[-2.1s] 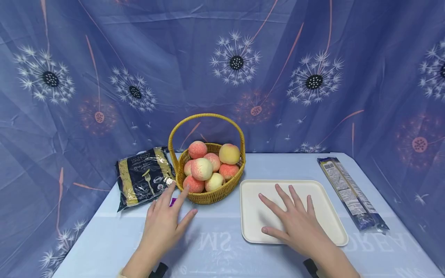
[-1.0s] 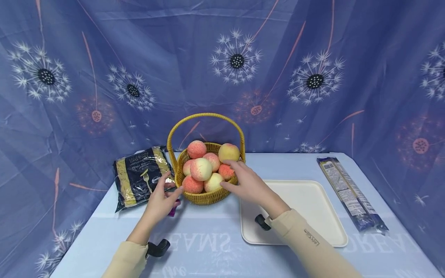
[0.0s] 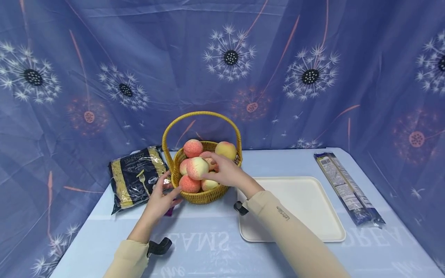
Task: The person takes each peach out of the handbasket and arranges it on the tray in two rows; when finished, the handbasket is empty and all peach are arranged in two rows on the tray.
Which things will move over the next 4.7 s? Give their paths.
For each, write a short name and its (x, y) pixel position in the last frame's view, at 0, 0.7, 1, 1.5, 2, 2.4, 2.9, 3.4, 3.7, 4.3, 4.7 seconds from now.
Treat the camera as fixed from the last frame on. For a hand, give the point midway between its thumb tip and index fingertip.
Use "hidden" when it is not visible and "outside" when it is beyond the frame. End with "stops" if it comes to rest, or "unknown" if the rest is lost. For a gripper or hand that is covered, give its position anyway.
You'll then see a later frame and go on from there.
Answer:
pink and cream peach: (197, 168) (198, 168) (197, 168) (197, 168) (197, 168) (197, 167) (205, 163) (226, 162) (239, 167) (254, 181) (252, 186)
right hand: (199, 167) (195, 166) (192, 166) (191, 167) (192, 168) (191, 165) (200, 161) (223, 160) (237, 165) (253, 177) (251, 183)

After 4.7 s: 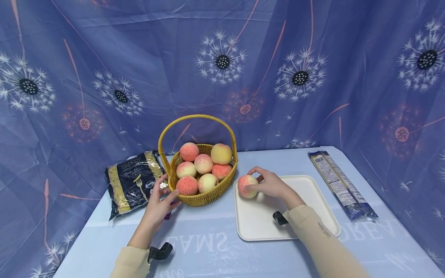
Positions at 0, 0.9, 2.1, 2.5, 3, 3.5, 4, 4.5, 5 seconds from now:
right hand: (247, 183) (248, 183) (247, 183) (248, 183) (247, 184) (247, 176) (224, 165) (207, 154) (214, 150)

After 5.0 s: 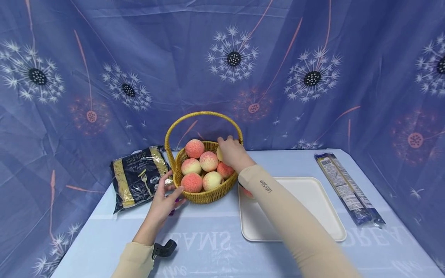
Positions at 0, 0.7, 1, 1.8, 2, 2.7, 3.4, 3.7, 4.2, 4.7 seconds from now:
yellow peach: (225, 153) (224, 152) (223, 152) (220, 154) (222, 154) (246, 158) (276, 173) (279, 179) (279, 184) (278, 185)
right hand: (221, 148) (221, 152) (219, 152) (217, 154) (219, 154) (245, 158) (277, 169) (280, 175) (282, 180) (280, 182)

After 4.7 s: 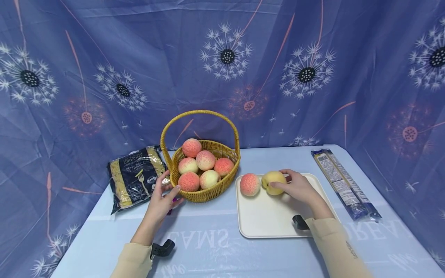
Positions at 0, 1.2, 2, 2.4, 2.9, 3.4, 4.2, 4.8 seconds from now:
right hand: (276, 179) (272, 177) (272, 168) (261, 156) (240, 152) (218, 154) (204, 154) (203, 158)

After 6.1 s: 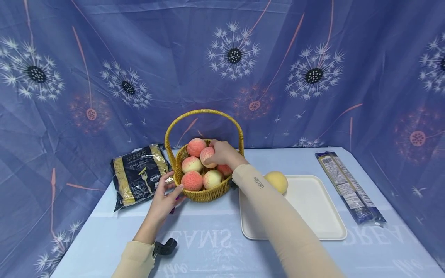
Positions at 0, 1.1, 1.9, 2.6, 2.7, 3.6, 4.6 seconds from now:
pink and cream peach: (209, 157) (214, 153) (229, 153) (267, 157) (274, 157) (303, 174) (294, 181)
right hand: (206, 156) (211, 151) (226, 151) (268, 155) (275, 155) (307, 171) (297, 178)

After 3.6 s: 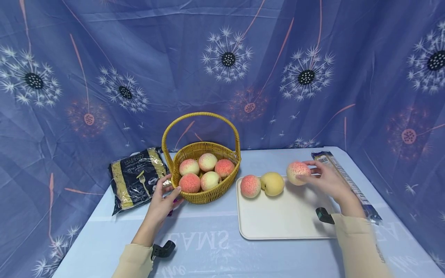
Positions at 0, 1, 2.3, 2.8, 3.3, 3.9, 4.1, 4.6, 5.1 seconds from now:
pink and cream peach: (298, 173) (289, 181) stops
right hand: (302, 171) (293, 178) (294, 171) (283, 157) (250, 155) (216, 155) (211, 155) (203, 155) (202, 158)

